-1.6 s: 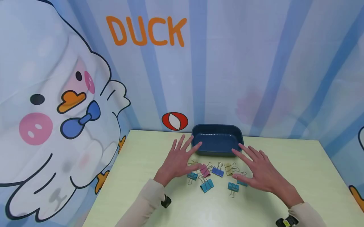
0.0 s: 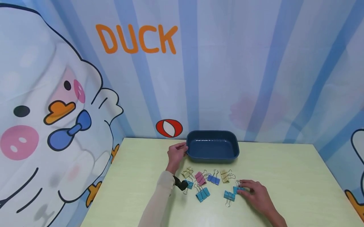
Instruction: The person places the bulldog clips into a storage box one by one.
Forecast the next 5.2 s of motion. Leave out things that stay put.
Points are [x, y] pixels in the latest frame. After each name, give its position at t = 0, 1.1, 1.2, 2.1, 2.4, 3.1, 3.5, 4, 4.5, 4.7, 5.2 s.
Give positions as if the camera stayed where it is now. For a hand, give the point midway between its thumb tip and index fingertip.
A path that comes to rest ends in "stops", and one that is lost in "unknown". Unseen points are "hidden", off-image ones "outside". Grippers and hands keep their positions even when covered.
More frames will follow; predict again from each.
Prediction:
teal binder clip: [238, 190] [219, 140] [215, 140] [223, 148] stops
yellow binder clip: [225, 177] [225, 177] [225, 177] [225, 177] [225, 177] [226, 175] [229, 178] [233, 173] [224, 143] [218, 134] [214, 140]
right hand: [232, 182] [217, 137] [213, 137] [228, 150] [228, 162] [223, 172] [227, 172] [231, 166] [223, 139] [217, 130] [211, 125]

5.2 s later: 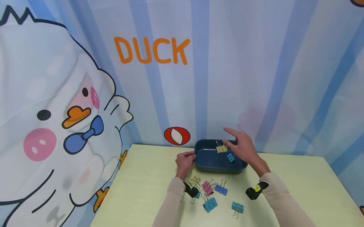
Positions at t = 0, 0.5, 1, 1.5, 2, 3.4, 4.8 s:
yellow binder clip: [222, 149] [227, 159] stops
teal binder clip: [238, 207] [238, 207] [238, 207] [238, 207] [239, 205] [222, 143] [222, 165]
right hand: [220, 133] [228, 143] [228, 172] [229, 197] [231, 199] [217, 141] [218, 181]

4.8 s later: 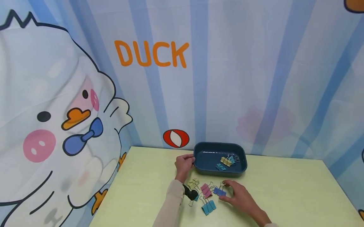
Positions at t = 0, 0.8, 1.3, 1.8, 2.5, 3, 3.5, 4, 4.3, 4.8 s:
blue binder clip: [220, 192] [222, 194] [225, 187] [222, 167] [217, 140] [214, 140] [209, 156] stops
right hand: [217, 184] [218, 188] [220, 182] [219, 164] [213, 139] [211, 139] [213, 149] [212, 174] [209, 191] [204, 200]

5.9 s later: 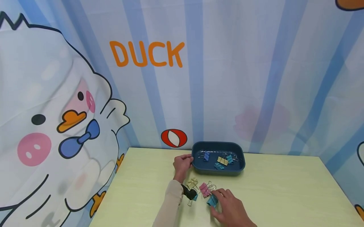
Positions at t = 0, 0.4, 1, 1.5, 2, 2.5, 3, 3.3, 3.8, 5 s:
large teal binder clip: [212, 201] [214, 182] [210, 153] [210, 145] [205, 158] stops
pink binder clip: [205, 190] [205, 190] [205, 190] [205, 190] [205, 190] [205, 190] [205, 190] [205, 191] [205, 191] [215, 154]
right hand: [208, 194] [209, 176] [206, 148] [206, 142] [206, 148] [204, 170] [202, 184] [201, 186] [201, 185] [210, 152]

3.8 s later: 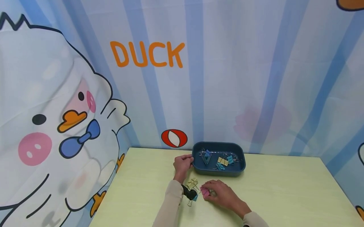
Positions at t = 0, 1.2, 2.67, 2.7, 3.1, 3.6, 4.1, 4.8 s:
pink binder clip: [205, 192] [215, 154] [206, 164] stops
teal binder clip: [195, 198] [195, 198] [195, 198] [195, 198] [195, 198] [195, 198] [195, 198] [194, 205]
right hand: [201, 186] [210, 152] [207, 153] [206, 155] [199, 176] [195, 191] [194, 193] [194, 199]

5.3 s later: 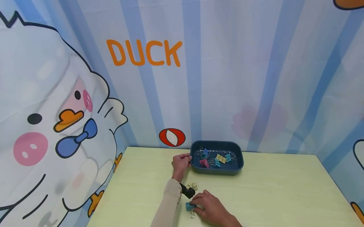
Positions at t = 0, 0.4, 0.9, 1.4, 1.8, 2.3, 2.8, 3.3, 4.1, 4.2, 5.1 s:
teal binder clip: [191, 206] [195, 196] [206, 169] [217, 146] [222, 144] [222, 166] stops
right hand: [190, 200] [194, 190] [205, 166] [216, 146] [220, 143] [221, 143] [210, 155] [197, 176] [190, 183] [190, 184] [194, 184]

